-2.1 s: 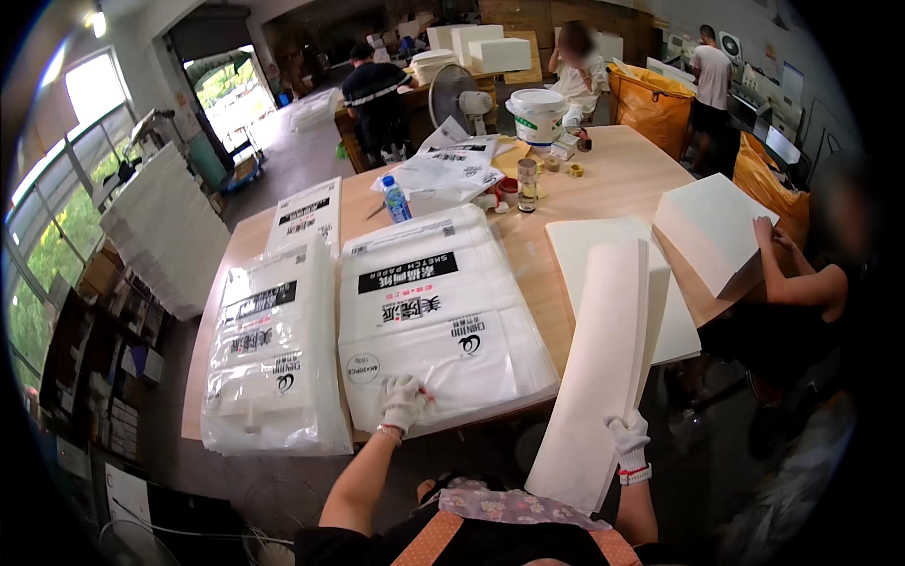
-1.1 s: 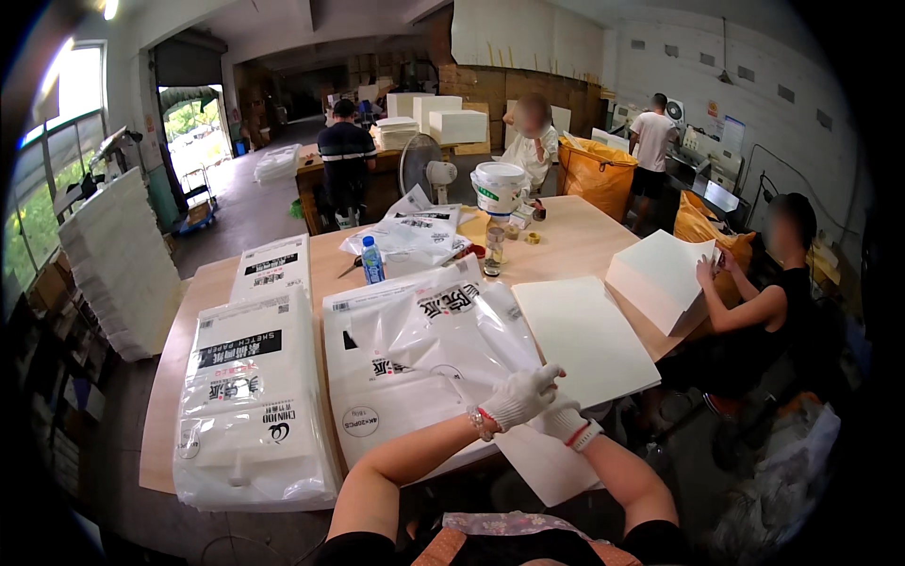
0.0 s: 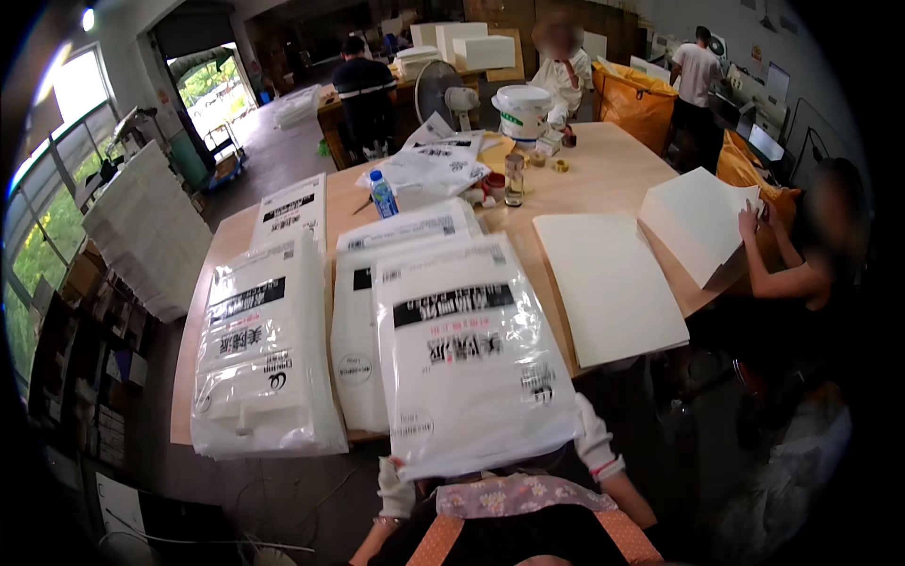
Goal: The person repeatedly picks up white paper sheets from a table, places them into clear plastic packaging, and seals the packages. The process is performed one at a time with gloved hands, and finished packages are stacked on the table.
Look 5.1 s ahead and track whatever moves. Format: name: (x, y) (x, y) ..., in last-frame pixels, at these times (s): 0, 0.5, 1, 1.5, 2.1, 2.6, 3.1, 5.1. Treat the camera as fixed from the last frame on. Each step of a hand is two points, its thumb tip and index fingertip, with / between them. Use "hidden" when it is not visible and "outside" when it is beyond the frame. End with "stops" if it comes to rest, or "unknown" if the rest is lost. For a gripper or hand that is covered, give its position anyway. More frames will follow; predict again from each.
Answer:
printed clear plastic bag: (467, 354) (379, 324) (263, 336) (257, 347) stops
white paper sheets: (608, 286) (608, 286) (608, 286) (613, 282) (616, 343) (606, 358) (589, 363) hidden
printed clear plastic bag: (361, 333) (361, 333) (361, 333) (361, 333) (361, 333) (361, 333) (426, 308) (460, 346)
left hand: (400, 471)/(400, 465) (287, 435)/(298, 431) (196, 428)/(199, 419) (389, 482)/(389, 482) (546, 361)/(553, 351) (552, 424)/(559, 400) (445, 366)/(442, 365) (405, 443)/(405, 440)
right hand: (579, 424)/(581, 400) (479, 382)/(467, 370) (322, 418)/(322, 413) (583, 365)/(601, 335) (623, 380)/(622, 373) (601, 397)/(601, 396) (609, 439)/(607, 433) (578, 411)/(570, 404)

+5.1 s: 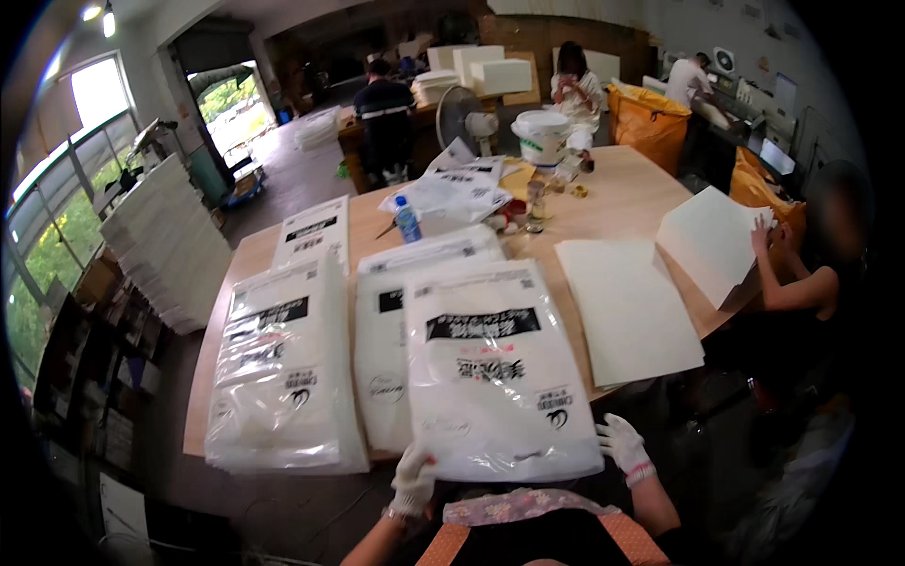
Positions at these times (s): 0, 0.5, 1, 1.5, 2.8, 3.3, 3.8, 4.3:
printed clear plastic bag: (492, 371) (273, 339) (290, 358) stops
white paper sheets: (626, 308) (626, 308) (626, 308) (652, 307) (531, 375) (534, 411) (570, 391) (517, 406)
printed clear plastic bag: (389, 340) (389, 340) (389, 340) (389, 340) (406, 340) (431, 329) (505, 328) (490, 319)
left hand: (433, 462)/(434, 459) (205, 411)/(204, 408) (343, 502)/(340, 499) (569, 379)/(577, 382) (489, 424)/(482, 407) (472, 345)/(473, 349) (589, 375)/(596, 357) (456, 386)/(452, 373)
right hand: (601, 436)/(594, 430) (359, 431)/(352, 428) (595, 376)/(610, 355) (619, 356)/(625, 359) (554, 393)/(555, 390) (576, 481)/(588, 477) (591, 416)/(600, 407) (576, 336)/(579, 313)

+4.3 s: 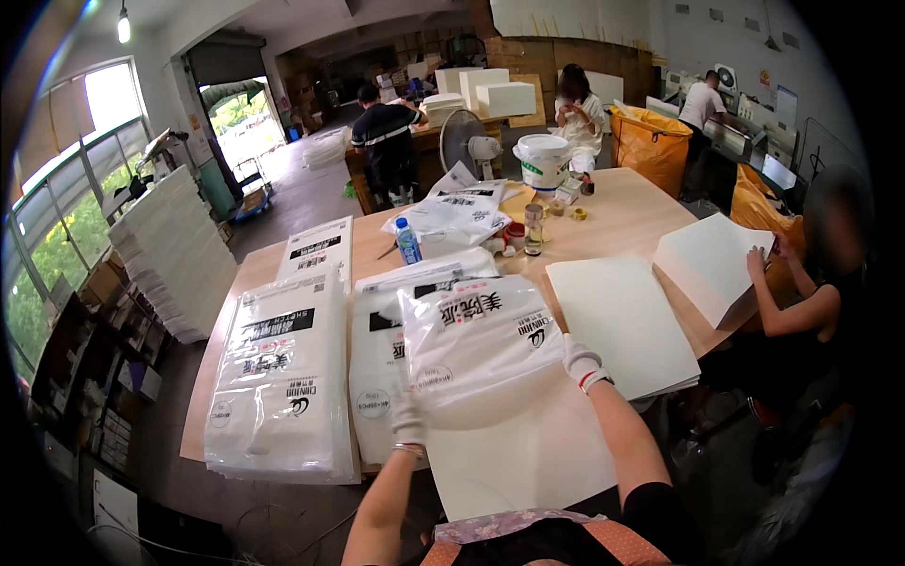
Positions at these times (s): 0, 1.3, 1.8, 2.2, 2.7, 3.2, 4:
printed clear plastic bag: (478, 340) (456, 399) (286, 368) stops
white paper sheets: (622, 323) (622, 323) (622, 323) (623, 328) (636, 323) (612, 404) (529, 437)
left hand: (446, 404)/(442, 392) (389, 475)/(388, 476) (219, 440)/(216, 440) (425, 458)/(422, 442) (567, 398)/(574, 399) (597, 474)/(592, 429) (459, 350)/(464, 352)
right hand: (567, 356)/(570, 333) (533, 456)/(528, 446) (335, 451)/(332, 448) (598, 416)/(616, 383) (616, 376)/(616, 377) (648, 425)/(625, 427) (566, 498)/(576, 495)

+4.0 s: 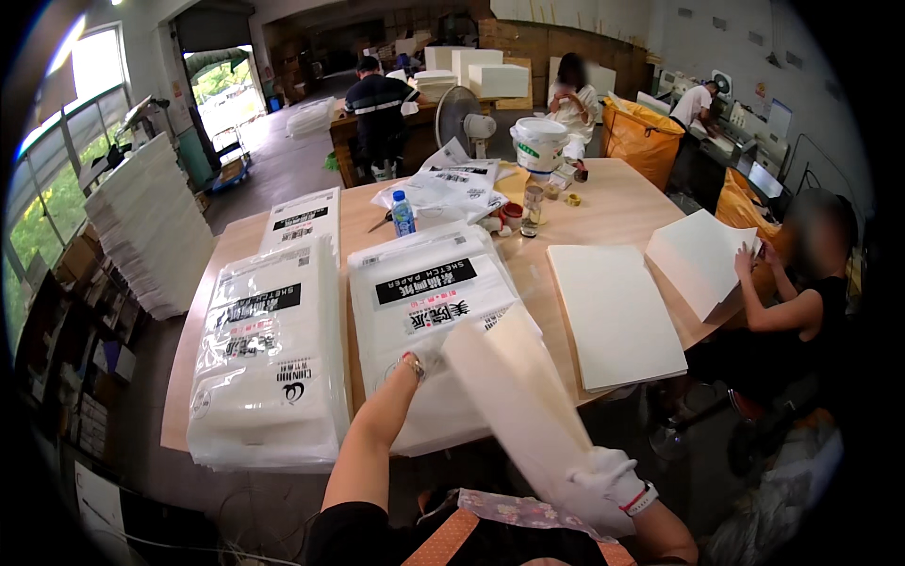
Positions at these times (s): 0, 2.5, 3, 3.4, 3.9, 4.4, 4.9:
printed clear plastic bag: (438, 325) (256, 324) (265, 357) stops
white paper sheets: (612, 311) (612, 311) (612, 311) (621, 314) (612, 370) (604, 382) (563, 400)
left hand: (455, 329)/(461, 331) (182, 419)/(177, 409) (333, 510)/(327, 507) (462, 461)/(464, 458) (556, 383)/(559, 372) (552, 429)/(548, 408) (464, 373)/(460, 378)
right hand: (575, 477)/(582, 474) (355, 418)/(346, 419) (564, 371)/(580, 348) (593, 367)/(599, 359) (636, 392)/(634, 393) (610, 412)/(609, 411) (603, 467)/(603, 463)

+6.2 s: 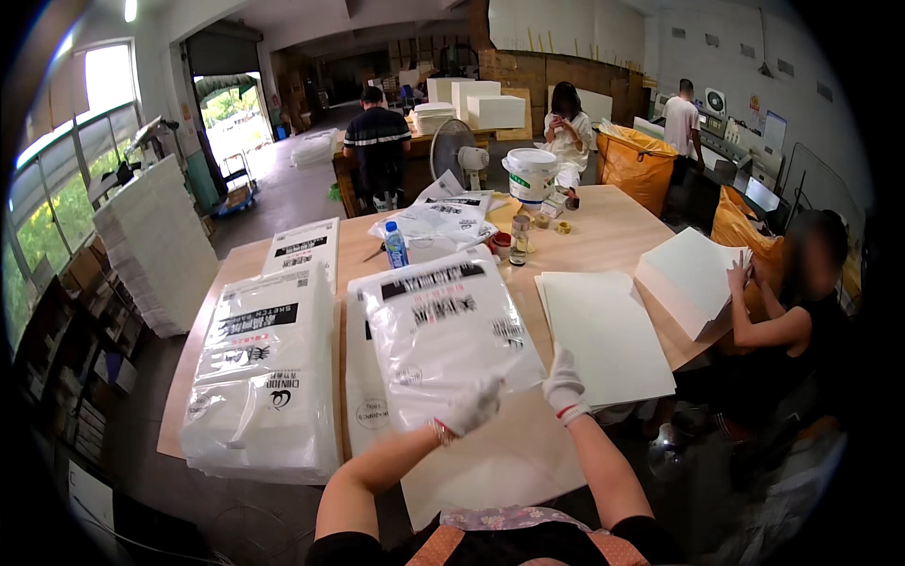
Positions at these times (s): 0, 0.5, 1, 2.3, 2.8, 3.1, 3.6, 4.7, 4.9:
white paper sheets: (488, 432) (469, 432) hidden hidden hidden hidden hidden hidden hidden
printed clear plastic bag: (452, 337) (462, 387) (470, 399) (267, 369) stops
white paper sheets: (608, 337) (608, 337) (608, 337) (600, 334) (594, 390) (595, 399) (595, 407) (536, 414) (492, 422)
printed clear plastic bag: (368, 375) (368, 375) (368, 375) (368, 375) (368, 375) (368, 375) (445, 353) (483, 349) (480, 357)
left hand: (496, 403)/(502, 382) (401, 471)/(401, 462) (388, 497)/(391, 498) (410, 488)/(410, 485) (544, 405)/(551, 399) (571, 444)/(577, 417) (435, 440)/(428, 437) (557, 416)/(568, 401) (524, 429)/(527, 411)
right hand: (544, 368)/(556, 345) (558, 451)/(554, 429) (578, 477)/(569, 472) (577, 394)/(586, 381) (622, 413)/(620, 410) (621, 420)/(604, 424) (603, 451)/(601, 447) (556, 445)/(568, 438) (563, 417)/(575, 410)

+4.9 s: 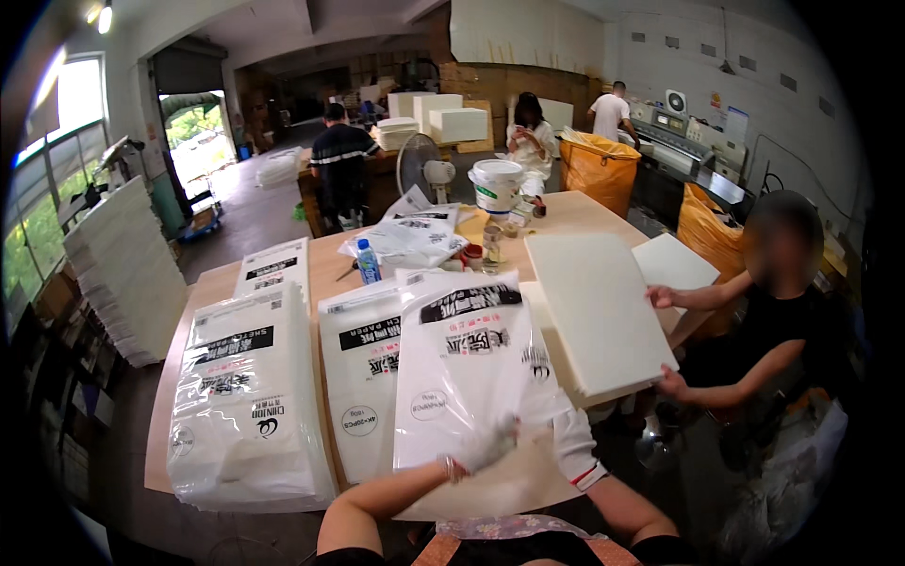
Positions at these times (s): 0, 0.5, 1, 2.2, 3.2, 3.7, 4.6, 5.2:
white paper sheets: (488, 432) (469, 438) hidden hidden hidden hidden hidden hidden
printed clear plastic bag: (474, 368) (448, 383) (464, 412) (251, 395) stops
white paper sheets: hidden (588, 345) (588, 345) (588, 345) (571, 413) (584, 415) (521, 438) (482, 437)
printed clear plastic bag: (361, 375) (361, 375) (361, 375) (361, 375) (361, 375) (446, 364) (421, 369) (459, 331)
left hand: (522, 434)/(523, 417) (389, 477)/(390, 474) (399, 529)/(402, 525) (313, 546)/(314, 547) (550, 446)/(547, 423) (429, 443)/(422, 435) (506, 376)/(515, 363) (404, 415)/(403, 407)
right hand: (557, 419)/(568, 412) (554, 434)/(544, 407) (578, 470)/(572, 454) (537, 429)/(538, 409) (625, 423)/(610, 426) (602, 447)/(601, 444) (540, 469)/(557, 463) (535, 369)/(539, 356)

